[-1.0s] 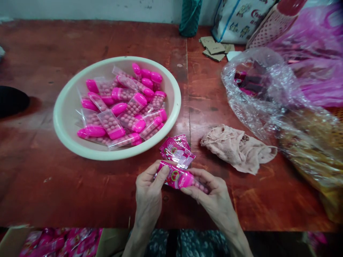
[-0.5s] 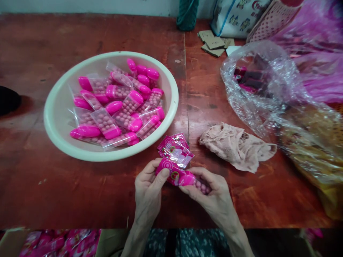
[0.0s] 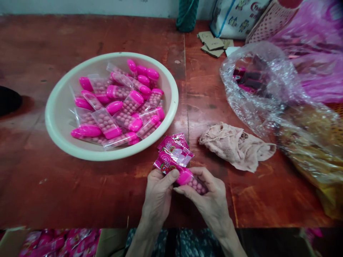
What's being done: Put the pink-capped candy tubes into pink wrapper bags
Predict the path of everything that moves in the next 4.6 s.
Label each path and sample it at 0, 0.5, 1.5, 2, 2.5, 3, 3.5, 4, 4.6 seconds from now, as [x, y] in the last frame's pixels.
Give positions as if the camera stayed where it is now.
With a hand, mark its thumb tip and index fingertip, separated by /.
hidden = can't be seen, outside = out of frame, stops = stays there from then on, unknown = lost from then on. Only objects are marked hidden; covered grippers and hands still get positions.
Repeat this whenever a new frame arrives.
pink-capped candy tube: [192, 181] [191, 183] [184, 190] [179, 189] [202, 158] stops
pink printed wrapper bag: [167, 166] [170, 162] [166, 164] [165, 159] [173, 163] [177, 175] [171, 176] [167, 178] [153, 173]
left hand: [180, 169]/[180, 166] [181, 169]/[182, 170] [179, 177]/[181, 174] [162, 165]/[178, 166] [174, 168]/[183, 166] [168, 172]/[162, 166] [163, 172]/[165, 181] [159, 171]/[162, 181] [146, 166]/[146, 168]
right hand: [177, 188]/[185, 175] [178, 186]/[183, 174] [170, 191]/[189, 158] [172, 190]/[190, 157] [185, 177]/[179, 167] [190, 176]/[183, 171] [189, 176]/[180, 175] [184, 180]/[176, 171] [220, 166]/[216, 156]

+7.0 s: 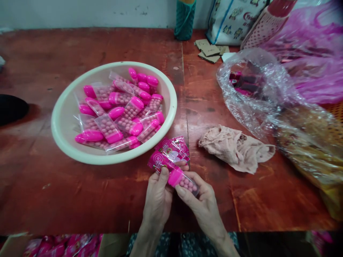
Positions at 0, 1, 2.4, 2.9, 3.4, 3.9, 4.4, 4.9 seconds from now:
pink-capped candy tube: [183, 182] [181, 185] [177, 180] [178, 185] [182, 183] [187, 190] [178, 191] [177, 191]
pink printed wrapper bag: [162, 163] [170, 164] [167, 164] [176, 162] [186, 162] [195, 169] [184, 167] [181, 166]
left hand: [166, 166]/[178, 162] [178, 178]/[183, 170] [173, 174]/[182, 168] [180, 179]/[186, 170] [183, 179]/[188, 183] [191, 188]/[195, 196] [180, 182]/[185, 187] [176, 179]/[182, 184]
right hand: [178, 187]/[176, 177] [174, 191]/[172, 183] [179, 186]/[171, 182] [194, 178]/[186, 170] [185, 177]/[181, 176] [197, 168]/[193, 186] [184, 172]/[180, 178] [175, 177]/[173, 177]

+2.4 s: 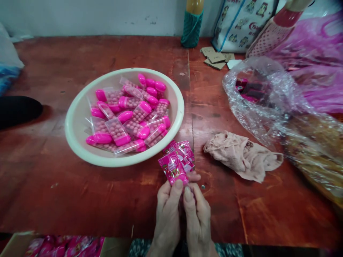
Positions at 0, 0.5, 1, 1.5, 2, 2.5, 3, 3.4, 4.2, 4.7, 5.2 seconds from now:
pink-capped candy tube: [184, 186] [185, 190] [189, 189] [195, 196] [186, 195] [185, 196] [181, 188] [186, 191] [182, 194] [193, 225] [177, 231]
pink printed wrapper bag: [174, 168] [183, 167] [192, 167] [201, 175] [190, 172] [187, 171] [183, 164] [188, 166] [170, 167] [175, 192] [161, 194]
left hand: [179, 179]/[188, 173] [186, 184]/[192, 175] [189, 184]/[194, 189] [197, 194]/[202, 203] [186, 187]/[191, 192] [182, 184]/[188, 189] [177, 180]/[181, 189] [184, 182]/[188, 190] [177, 181]/[181, 179] [191, 213]/[198, 206] [182, 209]/[188, 211]
right hand: [186, 191]/[177, 187] [201, 184]/[192, 175] [192, 182]/[187, 181] [203, 173]/[199, 192] [191, 177]/[186, 183] [182, 182]/[179, 182] [185, 185]/[177, 181] [194, 180]/[182, 176] [185, 204]/[178, 197] [199, 238]/[181, 214] [183, 240]/[167, 222]

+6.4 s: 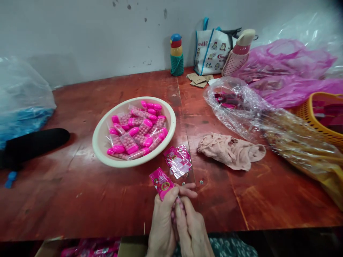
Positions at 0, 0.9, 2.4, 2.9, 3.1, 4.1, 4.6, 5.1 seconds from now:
pink-capped candy tube: [174, 203] [170, 194] [178, 193] [176, 185] [177, 185] [175, 184] [173, 183] [174, 180]
pink printed wrapper bag: [162, 183] [161, 175] [174, 172] [174, 166] [175, 166] [174, 167] [173, 167] [173, 164]
left hand: [175, 187]/[187, 194] [165, 182]/[176, 176] [177, 183]/[180, 185] [178, 183]/[178, 175] [178, 184]/[178, 175] [175, 182]/[173, 175] [174, 181]/[172, 175] [177, 180]/[173, 173]
right hand: [180, 208]/[171, 197] [176, 194]/[166, 199] [178, 180]/[172, 178] [186, 183]/[179, 176] [187, 185]/[180, 176] [183, 186]/[177, 187] [183, 184]/[177, 174] [183, 177]/[177, 180]

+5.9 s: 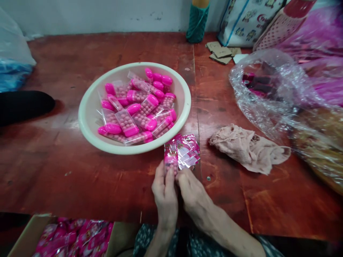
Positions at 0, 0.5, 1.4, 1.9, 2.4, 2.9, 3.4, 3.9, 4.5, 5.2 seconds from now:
pink-capped candy tube: [171, 166] [179, 178] [176, 177] [183, 186] [182, 212] [166, 200] [158, 206] [168, 202] [175, 191] [176, 196]
pink printed wrapper bag: [171, 153] [178, 157] [174, 158] [164, 166] [165, 188] [151, 181] [144, 187] [151, 187] [169, 173] [174, 168]
left hand: [174, 170]/[170, 161] [178, 174]/[178, 173] [173, 173]/[171, 170] [174, 174]/[180, 171] [183, 199]/[192, 203] [161, 185]/[171, 184] [144, 177]/[167, 178] [172, 189]/[180, 190] [175, 183]/[172, 181] [165, 188]/[174, 186]
right hand: [183, 183]/[174, 190] [183, 166]/[177, 173] [173, 183]/[171, 173] [177, 196]/[173, 183] [177, 226]/[180, 195] [164, 218]/[166, 190] [161, 211]/[156, 224] [167, 210]/[164, 206] [175, 204]/[166, 199] [180, 187]/[169, 198]

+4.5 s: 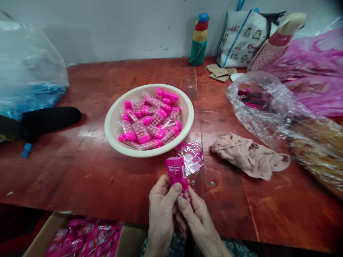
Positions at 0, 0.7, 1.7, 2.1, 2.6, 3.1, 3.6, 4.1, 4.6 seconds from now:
pink printed wrapper bag: [176, 173] [180, 168] [179, 171] [178, 171] [168, 177] [170, 168] [166, 171] [166, 169] [171, 174]
left hand: [182, 180]/[179, 180] [173, 185]/[181, 183] [175, 188]/[182, 191] [179, 182]/[179, 186] [173, 182]/[176, 175] [177, 175]/[181, 171] [175, 175]/[182, 173] [171, 176]/[182, 175] [173, 175]/[186, 175]
right hand: [182, 198]/[174, 197] [186, 185]/[176, 193] [186, 186]/[181, 196] [184, 185]/[181, 196] [182, 191]/[177, 181] [181, 190]/[178, 194] [179, 196]/[176, 190] [176, 197]/[169, 190] [177, 191]/[175, 203]

